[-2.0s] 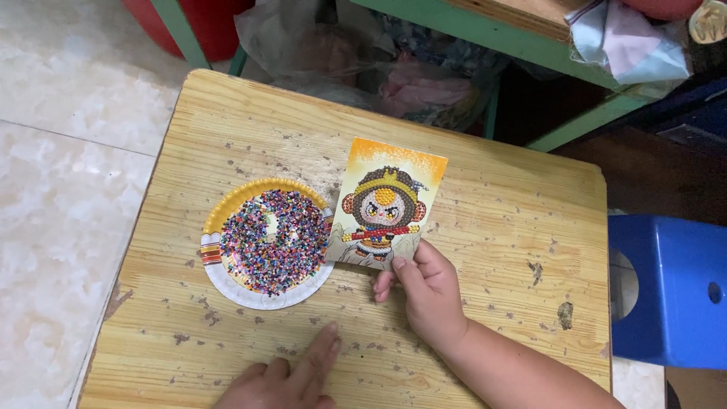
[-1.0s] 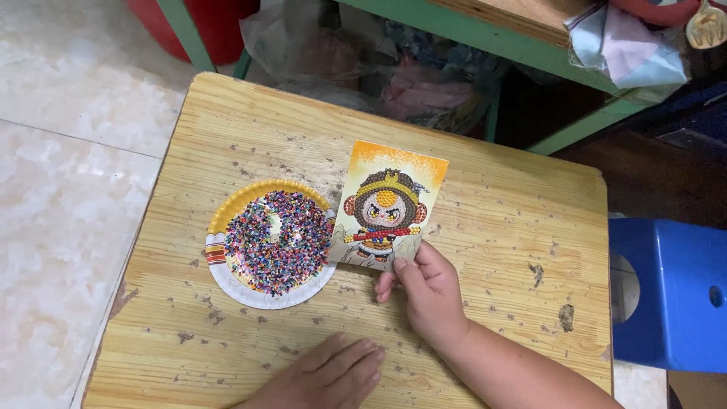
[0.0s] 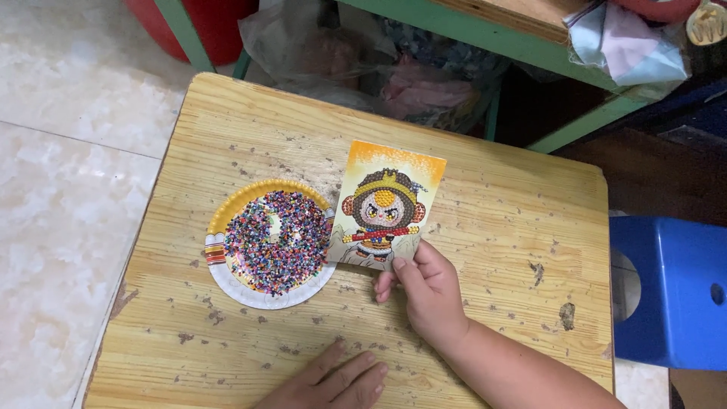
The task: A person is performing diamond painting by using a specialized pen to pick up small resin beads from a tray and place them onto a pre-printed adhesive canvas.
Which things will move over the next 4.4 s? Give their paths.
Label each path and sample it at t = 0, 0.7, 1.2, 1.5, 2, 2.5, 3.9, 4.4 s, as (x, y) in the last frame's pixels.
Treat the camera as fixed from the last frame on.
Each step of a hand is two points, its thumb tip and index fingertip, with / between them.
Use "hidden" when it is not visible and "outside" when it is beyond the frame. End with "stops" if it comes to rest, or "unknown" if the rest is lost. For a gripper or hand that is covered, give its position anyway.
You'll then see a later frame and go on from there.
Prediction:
left hand: (360, 400)/(379, 380) (341, 394)/(364, 375) (373, 408)/(402, 397) (366, 381)/(386, 367) (313, 393)/(337, 369) (393, 401)/(404, 387) (379, 387)/(402, 369) (301, 328)/(336, 286)

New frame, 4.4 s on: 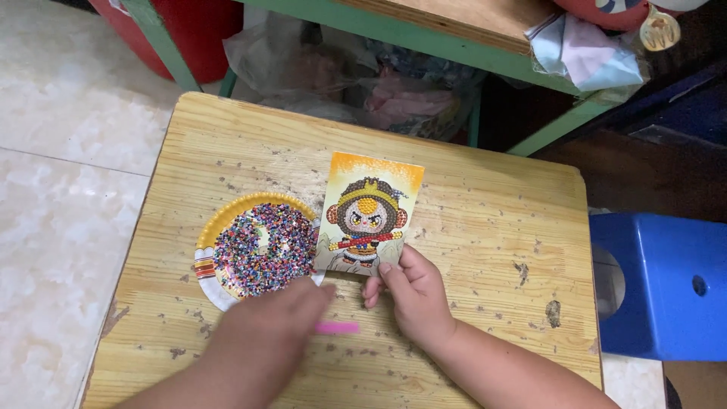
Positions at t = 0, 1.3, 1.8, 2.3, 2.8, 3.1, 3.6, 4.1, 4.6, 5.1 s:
pink applicator pen: (324, 327) (270, 258) (269, 258) (269, 258) (257, 245) (217, 245) (211, 226) (232, 218) (214, 208) (221, 202)
left hand: (294, 337)/(328, 293) (248, 271)/(275, 232) (245, 273)/(274, 230) (252, 270)/(273, 228) (268, 244)/(265, 222) (239, 222)/(251, 213) (245, 211)/(243, 218) (254, 211)/(257, 201) (243, 208)/(250, 202) (244, 208)/(251, 203)

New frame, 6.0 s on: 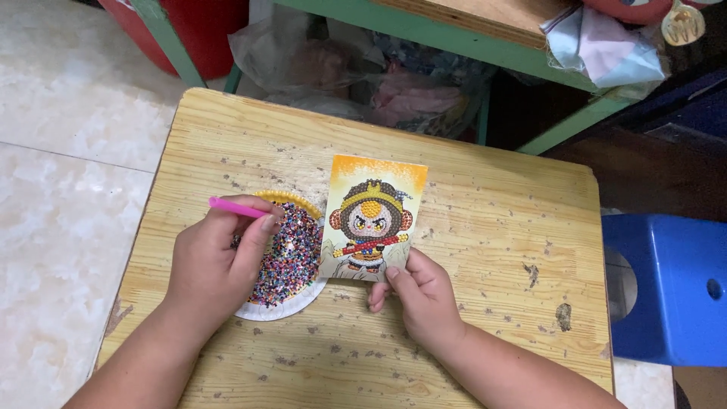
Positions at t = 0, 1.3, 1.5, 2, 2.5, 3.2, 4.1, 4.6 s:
monkey diamond painting card: (373, 219) (371, 220) (370, 220) (371, 220) (372, 219) (373, 218) (365, 244) (368, 262)
pink applicator pen: (244, 210) (259, 219) (258, 219) (260, 206) (293, 233) (281, 213) (253, 200) (203, 210)
left hand: (268, 221)/(273, 212) (277, 229)/(275, 222) (278, 228)/(276, 222) (270, 218)/(261, 237) (300, 246)/(271, 269) (288, 226)/(265, 255) (273, 209)/(282, 212) (223, 217)/(231, 215)
right hand: (390, 270)/(378, 271) (389, 268)/(378, 271) (390, 268)/(375, 267) (389, 268)/(377, 271) (390, 268)/(376, 269) (390, 267)/(380, 272) (386, 292)/(376, 300) (389, 315)/(374, 314)

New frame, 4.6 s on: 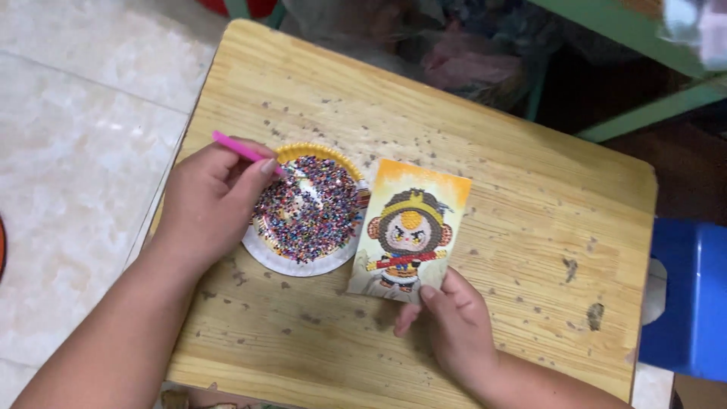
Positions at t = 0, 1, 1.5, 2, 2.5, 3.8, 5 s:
monkey diamond painting card: (409, 232) (416, 230) (416, 230) (416, 230) (406, 226) (405, 226) (497, 170)
pink applicator pen: (249, 153) (263, 156) (262, 155) (264, 157) (275, 188) (354, 255) (300, 211)
left hand: (269, 164)/(276, 164) (278, 170)/(274, 171) (279, 168)/(275, 169) (279, 171)/(277, 168) (300, 197)/(307, 202) (365, 256)/(371, 251) (324, 219)/(326, 214)
right hand: (426, 288)/(409, 285) (428, 290)/(412, 283) (429, 291)/(414, 285) (427, 291)/(412, 284) (421, 283)/(407, 278) (416, 282)/(400, 276) (479, 236)/(478, 221)

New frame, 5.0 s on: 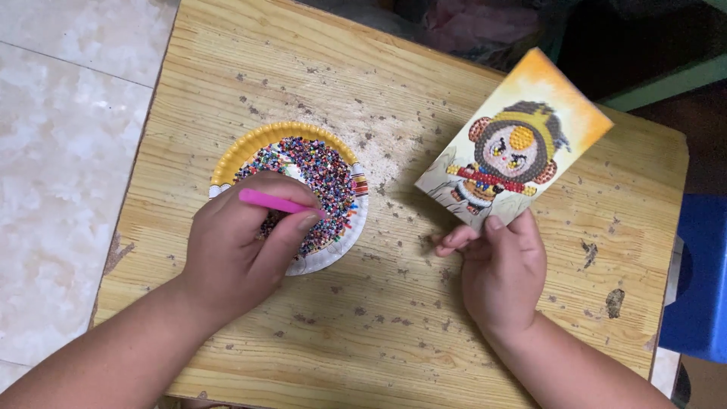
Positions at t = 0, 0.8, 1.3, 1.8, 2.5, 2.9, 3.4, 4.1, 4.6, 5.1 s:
monkey diamond painting card: (512, 145) (484, 156) (450, 171) (433, 183) (431, 185) (423, 186) (400, 196) stops
pink applicator pen: (282, 204) (258, 158) (233, 141) (234, 141) (237, 141) (237, 150) (332, 257) (337, 247) stops
left hand: (310, 213)/(313, 205) (286, 175)/(287, 157) (257, 154)/(253, 150) (255, 159)/(256, 150) (259, 161)/(257, 153) (268, 166)/(269, 162) (354, 255)/(365, 244) (357, 250)/(366, 236) (355, 254)/(366, 243) (355, 252)/(366, 242)
right hand: (490, 221)/(489, 205) (475, 228)/(465, 209) (452, 243)/(439, 239) (442, 251)/(426, 245) (441, 249)/(424, 245) (434, 251)/(417, 242) (418, 261)/(396, 251) stops

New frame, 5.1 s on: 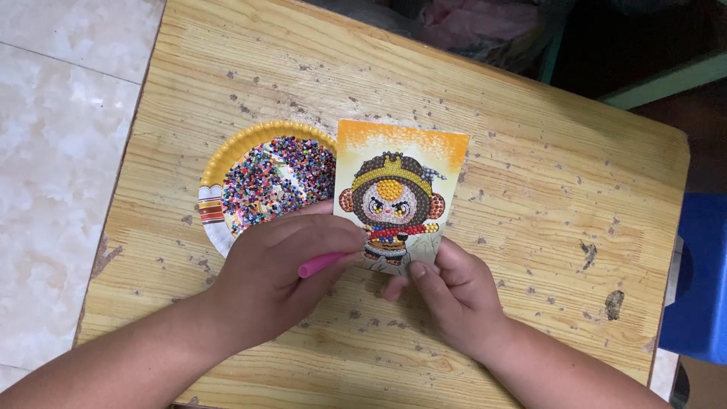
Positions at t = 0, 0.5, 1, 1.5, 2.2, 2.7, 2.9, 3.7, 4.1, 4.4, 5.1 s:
monkey diamond painting card: (395, 200) (397, 197) (396, 199) (392, 200) (400, 203) (411, 197) (425, 190) stops
pink applicator pen: (331, 258) (313, 243) (327, 246) (328, 242) (257, 160) (306, 216) (258, 178) (224, 148) (202, 139) (229, 151) (208, 146)
left hand: (349, 258)/(360, 247) (343, 249)/(349, 232) (348, 251)/(356, 237) (348, 249)/(356, 235) (266, 170)/(273, 161) (313, 232)/(312, 201) (276, 192)/(288, 201) (240, 146)/(245, 155) (221, 141)/(226, 177) (244, 156)/(253, 188) (227, 141)/(229, 169)
right hand: (414, 264)/(392, 258) (416, 261)/(393, 251) (415, 263)/(391, 254) (413, 262)/(392, 259) (424, 266)/(401, 262) (429, 262)/(406, 253) (436, 257)/(416, 248) stops

